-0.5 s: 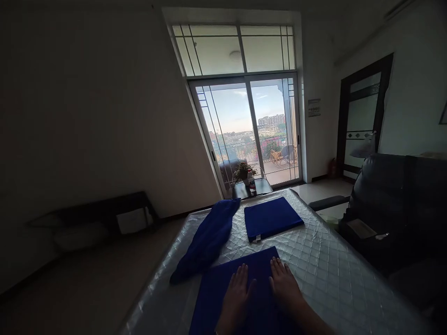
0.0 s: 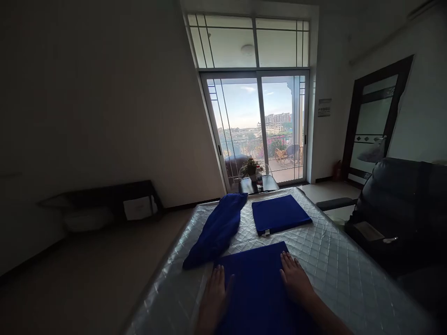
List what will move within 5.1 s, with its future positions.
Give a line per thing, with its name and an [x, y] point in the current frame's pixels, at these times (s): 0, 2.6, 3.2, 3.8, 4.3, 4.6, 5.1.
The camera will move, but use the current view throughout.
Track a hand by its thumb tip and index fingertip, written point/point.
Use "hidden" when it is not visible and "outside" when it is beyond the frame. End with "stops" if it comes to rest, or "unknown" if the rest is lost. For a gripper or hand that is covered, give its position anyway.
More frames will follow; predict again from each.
right hand: [282, 271]/[280, 256] [279, 256]/[279, 244] [278, 257]/[278, 245] [278, 262]/[278, 249] stops

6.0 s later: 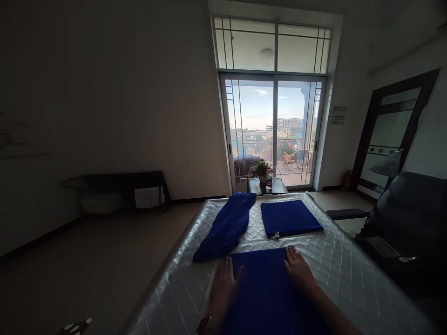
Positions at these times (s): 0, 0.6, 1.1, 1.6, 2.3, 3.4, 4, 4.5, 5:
left hand: [242, 268]/[230, 259] [241, 269]/[232, 259] [294, 264]/[296, 252] unknown
right hand: [286, 261]/[286, 248] [287, 260]/[288, 248] [290, 265]/[285, 249] [289, 261]/[288, 248] [287, 260]/[288, 248] [289, 268]/[290, 253] [291, 270]/[289, 254] [289, 267]/[290, 254] [288, 267]/[289, 253]

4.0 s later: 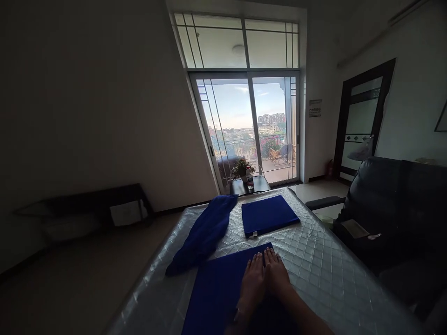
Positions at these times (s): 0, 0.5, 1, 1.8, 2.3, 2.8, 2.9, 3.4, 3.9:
left hand: [266, 270]/[265, 256] [218, 279]/[214, 267] [216, 280]/[207, 269] [216, 280]/[206, 269] [212, 279]/[206, 269] [267, 282]/[265, 264] [268, 282]/[266, 264] unknown
right hand: [264, 268]/[263, 252] [261, 265]/[265, 252] [260, 266]/[264, 252] [260, 278]/[265, 261] [262, 278]/[267, 261] [266, 282]/[264, 263] [266, 281]/[264, 263] [263, 278]/[266, 262] [261, 279]/[265, 262]

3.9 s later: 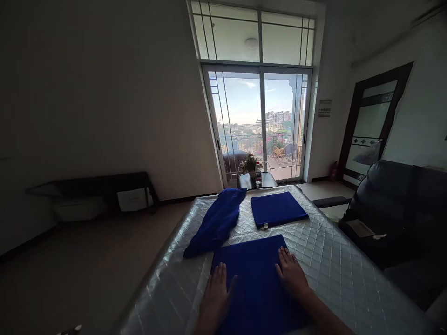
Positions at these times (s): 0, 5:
left hand: [232, 282]/[228, 267] [277, 314]/[275, 285]
right hand: [276, 264]/[279, 250] [285, 301]/[281, 282]

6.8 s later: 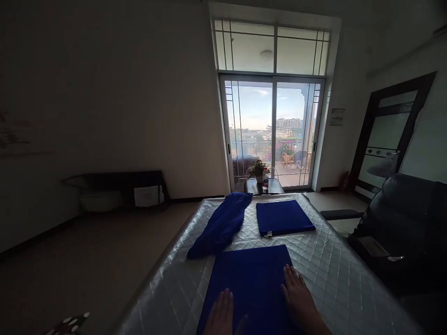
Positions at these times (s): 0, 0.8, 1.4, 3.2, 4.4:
right hand: [283, 286]/[283, 270] [285, 286]/[284, 270] [281, 275]/[280, 262] [280, 262]/[280, 249] [279, 261]/[280, 249]

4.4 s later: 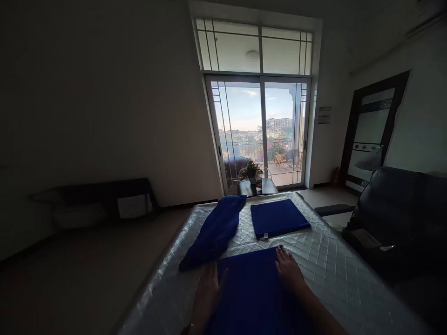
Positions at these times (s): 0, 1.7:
left hand: [226, 271]/[214, 263] [274, 265]/[269, 254]

